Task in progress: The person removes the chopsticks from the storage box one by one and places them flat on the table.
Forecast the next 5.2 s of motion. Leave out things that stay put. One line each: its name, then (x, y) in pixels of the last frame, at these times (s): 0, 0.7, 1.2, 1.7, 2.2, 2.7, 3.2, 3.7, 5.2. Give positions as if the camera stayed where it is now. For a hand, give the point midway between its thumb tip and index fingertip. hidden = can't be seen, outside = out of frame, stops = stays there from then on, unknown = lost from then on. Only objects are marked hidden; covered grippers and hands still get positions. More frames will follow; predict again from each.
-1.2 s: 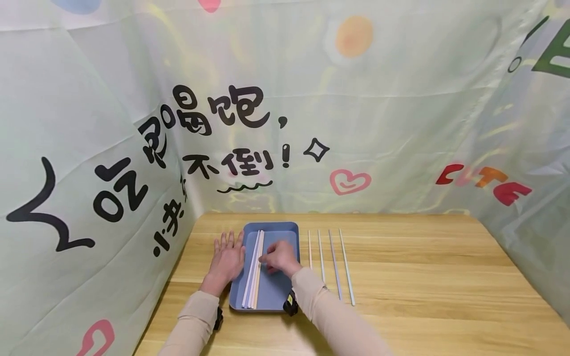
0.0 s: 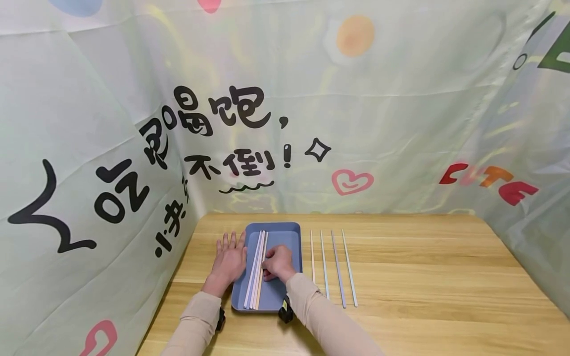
orange chopstick: (262, 269) (266, 269) (270, 265) (280, 254) (304, 249) (332, 252) (351, 258) (360, 264) hidden
right hand: (267, 264) (269, 266) (272, 261) (281, 248) (306, 243) (335, 246) (355, 251) (364, 259) (337, 246)

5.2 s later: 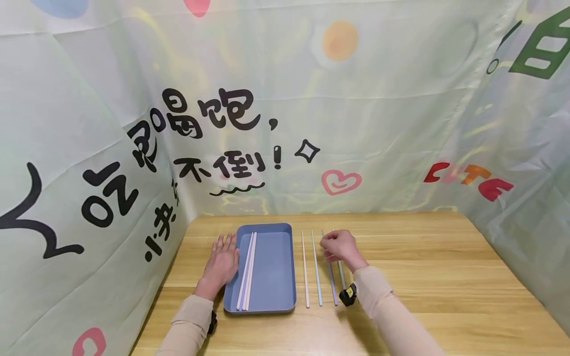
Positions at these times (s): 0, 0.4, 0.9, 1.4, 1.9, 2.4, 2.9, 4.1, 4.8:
pale pink chopstick: (251, 270) (251, 270) (251, 270) (251, 270) (251, 270) (252, 270) (256, 271) (267, 260) (287, 251)
right hand: (328, 245) (296, 247) (269, 259) (254, 270) (255, 270) (257, 270) (261, 268) (270, 261) (290, 249)

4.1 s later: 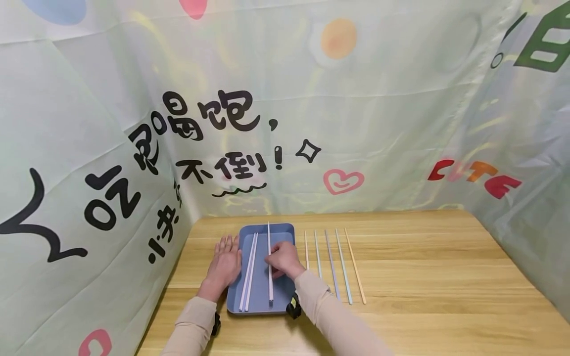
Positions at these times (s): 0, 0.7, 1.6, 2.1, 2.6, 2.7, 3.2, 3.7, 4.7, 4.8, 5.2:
pale pink chopstick: (270, 261) (289, 252) (338, 254) (355, 257) (366, 263) stops
right hand: (272, 261) (292, 249) (342, 253) (359, 255) (370, 260) (371, 260) (370, 262) (364, 248) (291, 248) (285, 250) (265, 260)

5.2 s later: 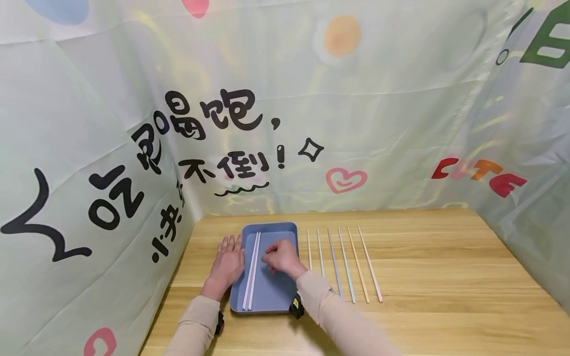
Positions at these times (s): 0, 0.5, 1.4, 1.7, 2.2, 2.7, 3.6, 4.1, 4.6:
pale pink chopstick: (255, 270) (254, 270) (256, 270) (256, 269) (258, 270) (259, 269) (270, 260) (285, 253) (308, 249)
right hand: (268, 259) (259, 267) (260, 268) (260, 269) (261, 268) (262, 268) (273, 256) (288, 248) (312, 245)

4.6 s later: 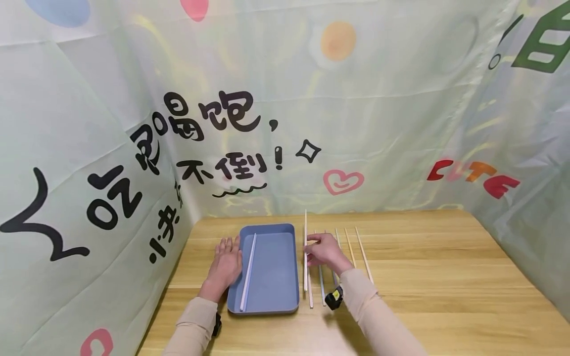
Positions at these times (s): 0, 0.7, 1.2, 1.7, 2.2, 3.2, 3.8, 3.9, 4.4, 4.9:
pale pink chopstick: (305, 250) (336, 248) (359, 253) (373, 258) (376, 262) stops
right hand: (309, 246) (341, 245) (364, 251) (377, 255) (380, 260) (375, 252) (337, 245) (329, 245) (293, 250) (271, 262)

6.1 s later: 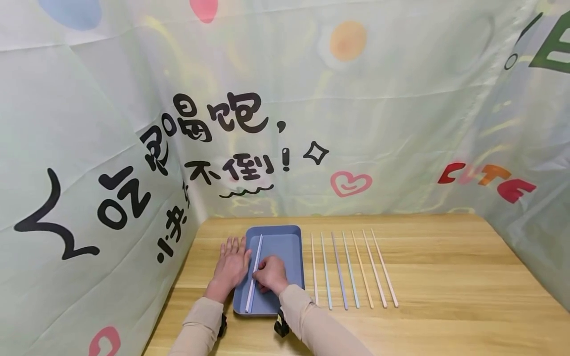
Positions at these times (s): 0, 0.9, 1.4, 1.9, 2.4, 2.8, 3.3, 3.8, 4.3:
lavender blue chopstick: (256, 273) (257, 273) (260, 273) (264, 273) (267, 272) (269, 267) (280, 257) (298, 253) (319, 253)
right hand: (261, 277) (261, 277) (264, 276) (266, 277) (271, 274) (273, 269) (283, 257) (300, 251) (322, 253)

